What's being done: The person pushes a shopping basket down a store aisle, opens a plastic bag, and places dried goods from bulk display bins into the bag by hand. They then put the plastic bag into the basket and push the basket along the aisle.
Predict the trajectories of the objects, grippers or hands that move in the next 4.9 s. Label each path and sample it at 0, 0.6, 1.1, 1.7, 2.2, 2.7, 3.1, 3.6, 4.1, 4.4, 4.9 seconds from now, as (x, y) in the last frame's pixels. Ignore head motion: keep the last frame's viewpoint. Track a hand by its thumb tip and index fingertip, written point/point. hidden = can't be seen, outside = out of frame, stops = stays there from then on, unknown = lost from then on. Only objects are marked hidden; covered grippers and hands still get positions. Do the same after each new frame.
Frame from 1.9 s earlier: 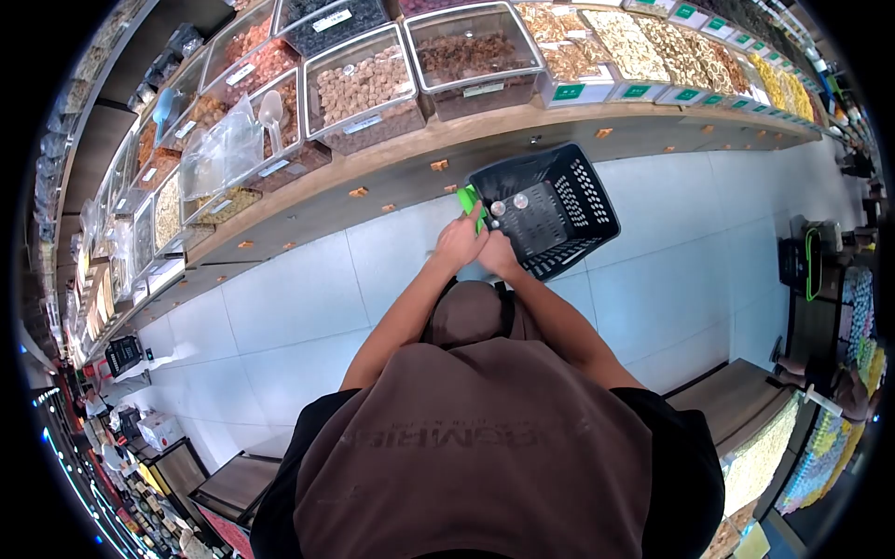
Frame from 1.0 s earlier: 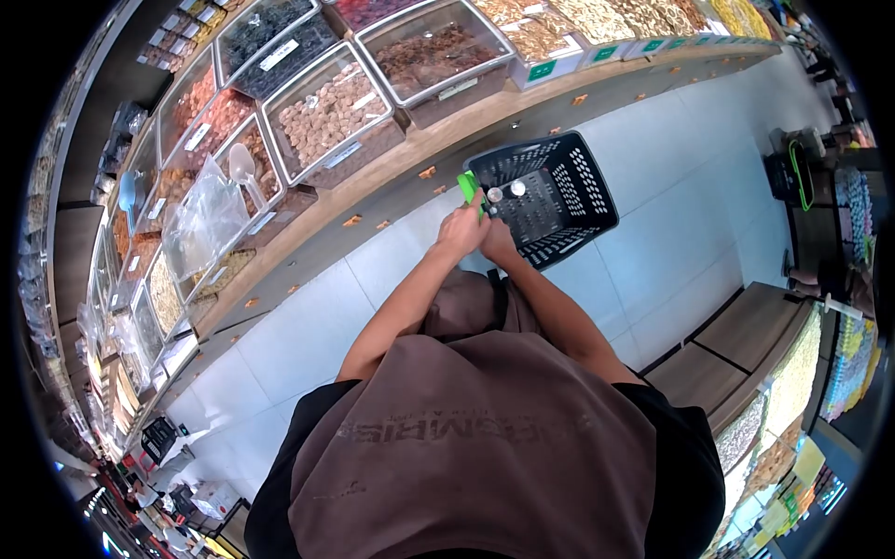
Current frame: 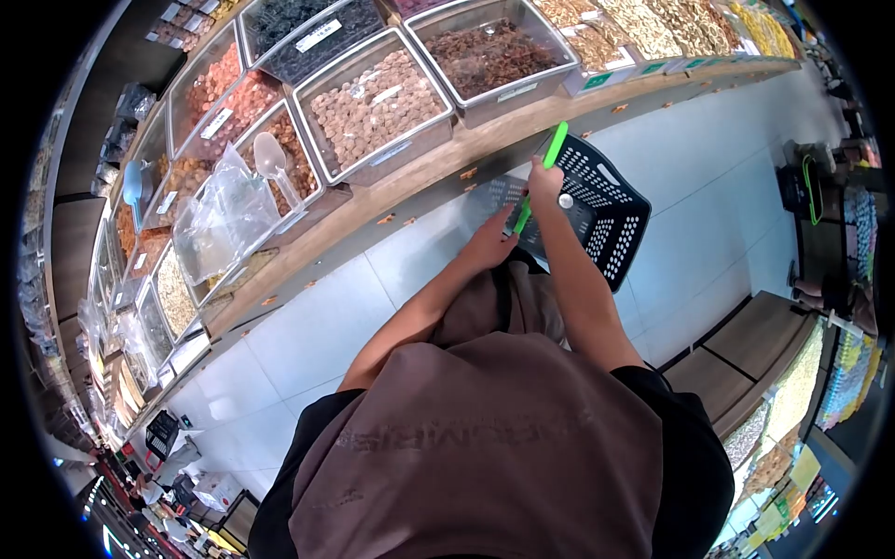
black shopping basket with green handle: (587, 207) (592, 187) (584, 191) (572, 207) stops
left hand: (518, 236)/(511, 205) (538, 174)/(542, 148) (504, 180)/(501, 165) (449, 286)/(447, 280) (476, 323)/(479, 322) (547, 366)/(542, 361) (569, 351)/(564, 349) (593, 338)/(584, 333) (641, 314)/(636, 309) (632, 319)/(618, 311) (638, 281)/(628, 277)
right hand: (534, 157)/(533, 169) (556, 109)/(554, 121) (558, 106)/(550, 117) (493, 265)/(500, 262) (514, 333)/(509, 324) (570, 384)/(566, 372) (584, 366)/(579, 366) (613, 345)/(608, 342) (673, 312)/(666, 308) (682, 295)/(678, 289) (650, 267)/(650, 262)

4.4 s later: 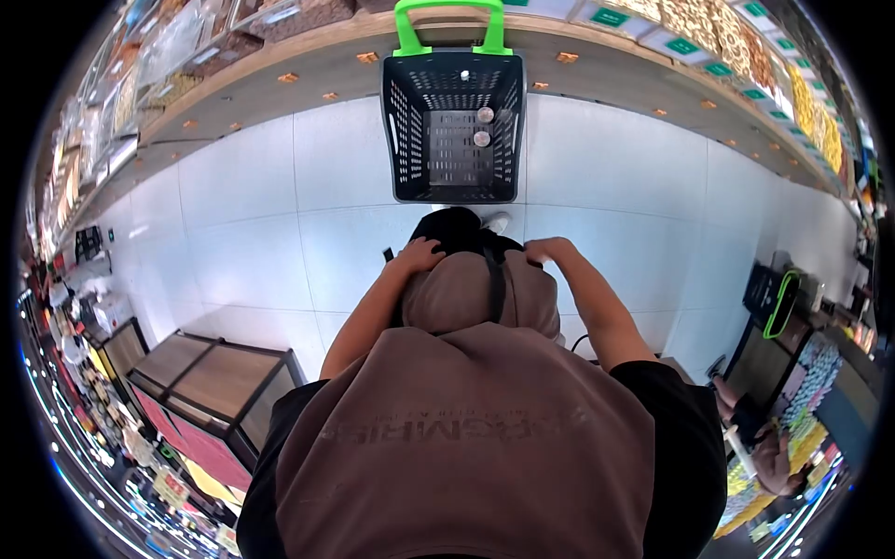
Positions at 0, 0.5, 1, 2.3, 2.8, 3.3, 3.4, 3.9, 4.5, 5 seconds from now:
clear jar of colorful candies: (481, 138) (481, 138) (481, 138) (476, 137) (429, 142) (416, 191) (423, 198) (497, 248) (333, 309) (249, 339)
clear jar of colorful candies: (485, 115) (485, 115) (485, 115) (475, 119) (478, 114) (529, 198) (534, 190) (591, 256) (457, 265) (221, 273)
left hand: (443, 255)/(439, 242) (466, 216)/(464, 211) (440, 180)/(442, 185) (481, 142)/(471, 132) (435, 150)/(420, 138) (379, 185)/(414, 153) (381, 181)/(419, 156) (467, 206)/(512, 205) (288, 275)/(340, 265) (221, 323)/(244, 308)
right hand: (522, 265)/(527, 261) (489, 209)/(496, 206) (510, 134)/(514, 131) (477, 122)/(468, 114) (478, 117)/(475, 102) (521, 207)/(537, 191) (526, 200)/(544, 181) (642, 234)/(587, 207) (463, 227)/(421, 247) (199, 230)/(193, 275)

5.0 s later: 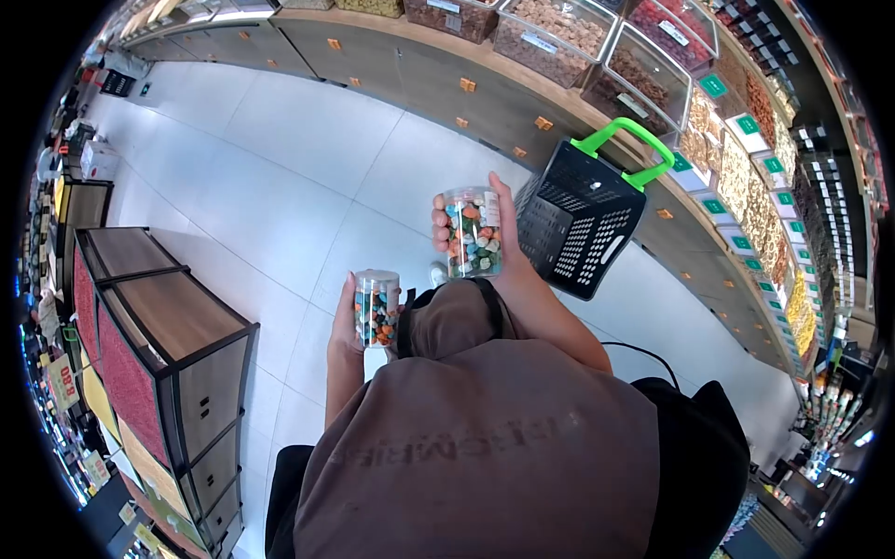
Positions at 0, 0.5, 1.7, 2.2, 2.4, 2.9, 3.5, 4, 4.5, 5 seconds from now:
black shopping basket with green handle: (579, 217) (579, 217) (579, 217) (579, 217) (579, 217) (579, 217) (579, 217) (579, 217) (579, 217) (609, 224)
clear jar of colorful candies: (376, 310) (460, 126) outside outside outside outside outside hidden hidden hidden
clear jar of colorful candies: (473, 232) (512, 119) (677, 26) outside outside outside outside hidden hidden hidden
left hand: (343, 272)/(384, 272) (434, 85)/(483, 103) outside/(626, 4) outside outside outside outside outside (606, 22)/(601, 21) (603, 23)/(603, 23)
right hand: (491, 174)/(439, 206) (532, 91)/(491, 97) (686, 44)/(680, 46) outside outside outside outside outside (724, 152)/(724, 167) (651, 143)/(648, 141)

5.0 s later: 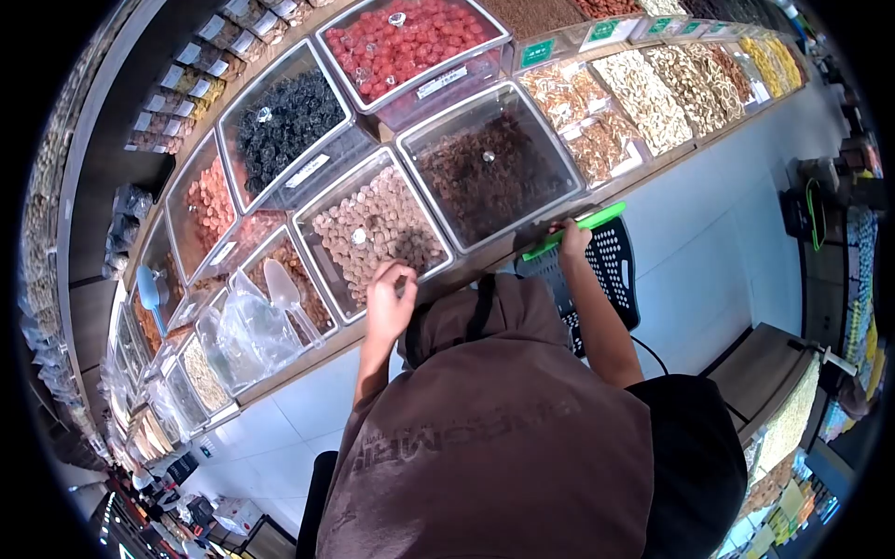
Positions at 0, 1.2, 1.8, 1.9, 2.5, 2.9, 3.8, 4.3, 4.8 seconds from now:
black shopping basket with green handle: (598, 277) (576, 310) (579, 308) (579, 308) (566, 313) (562, 317) (553, 326) (574, 321) (601, 324)
clear plastic bag: (252, 333) (252, 333) (252, 333) (252, 333) (252, 333) (252, 333) (238, 337) (423, 371) (525, 340)
left hand: (412, 279)/(412, 276) (361, 357)/(363, 358) (275, 360)/(255, 356) (276, 358)/(255, 356) (299, 364)/(279, 356) (401, 368)/(388, 351) (274, 351)/(272, 349) (482, 400)/(484, 392) (534, 370)/(553, 357)
right hand: (565, 221)/(561, 222) (562, 336)/(566, 339) (562, 379)/(568, 377) (562, 382)/(569, 380) (552, 384)/(558, 382) (537, 381)/(545, 380) (536, 387)/(543, 383) (536, 388)/(541, 385) (550, 387)/(552, 387)

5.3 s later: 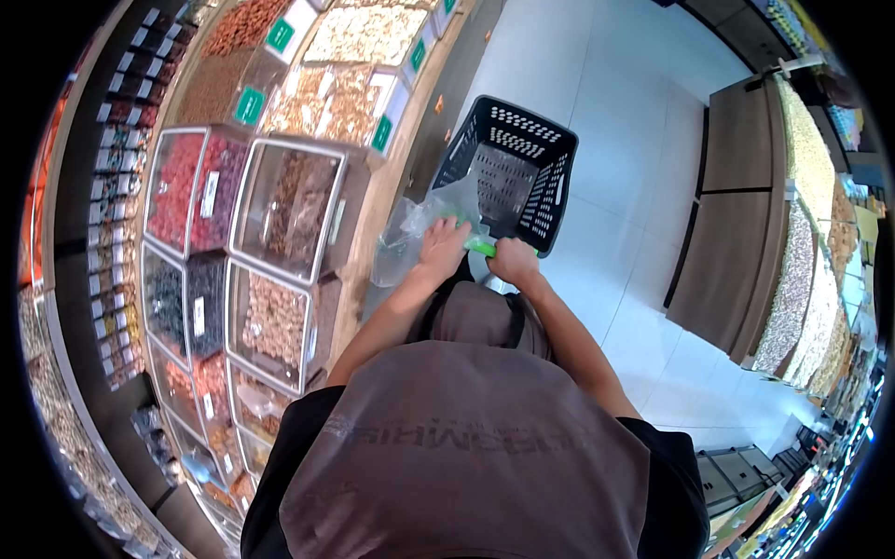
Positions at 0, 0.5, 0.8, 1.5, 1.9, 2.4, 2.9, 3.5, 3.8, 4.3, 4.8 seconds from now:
black shopping basket with green handle: (506, 175) (504, 104) (514, 68) (532, 6) (534, 3) (509, 15) (483, 3) (472, 10) outside stops
clear plastic bag: (424, 231) (425, 169) (445, 137) (464, 77) (459, 28) outside (328, 96) (253, 139) (277, 70) (287, 73) (290, 61)
left hand: (460, 250)/(466, 229) (475, 184)/(476, 179) (491, 147)/(494, 140) (498, 72)/(499, 69) (489, 29)/(494, 27) outside (280, 122)/(288, 117) (189, 143)/(202, 130) (305, 10)/(288, 20) (308, 35)/(303, 34) (271, 44)/(257, 46)
right hand: (494, 255)/(501, 255) (513, 196)/(523, 197) (532, 154)/(540, 156) (526, 57)/(535, 63) (496, 22)/(504, 31) outside/(489, 2) outside outside outside (308, 28)/(307, 34) (305, 27)/(317, 28)

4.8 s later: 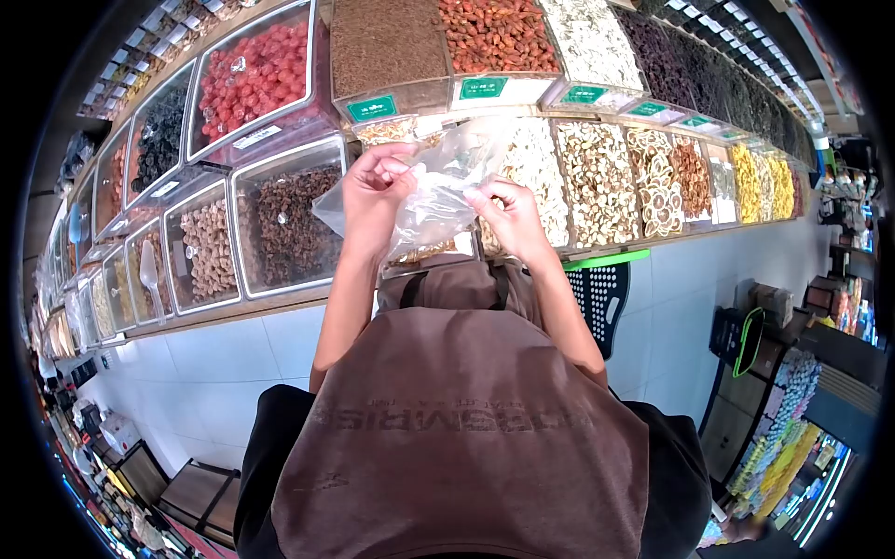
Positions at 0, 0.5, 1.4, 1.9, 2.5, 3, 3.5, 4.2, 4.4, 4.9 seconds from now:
clear plastic bag: (420, 189) (498, 232) (254, 176) (368, 212) (352, 162) (367, 154) (349, 169) (325, 162) stops
left hand: (422, 172)/(414, 150) (374, 205)/(375, 198) (307, 178)/(280, 157) (334, 183)/(346, 181) (340, 176)/(331, 162) (341, 156)/(338, 143) (328, 168)/(326, 155) (299, 164)/(298, 159) (297, 169)/(297, 161) (302, 159)/(305, 153)
right hand: (468, 195)/(474, 208) (599, 198)/(586, 191) (401, 221)/(419, 155) (452, 118)/(471, 72) (447, 27)/(446, 20) (447, 31)/(454, 25) (392, 36)/(397, 39) (424, 22)/(433, 13) (430, 20)/(439, 11) (379, 90)/(380, 87)

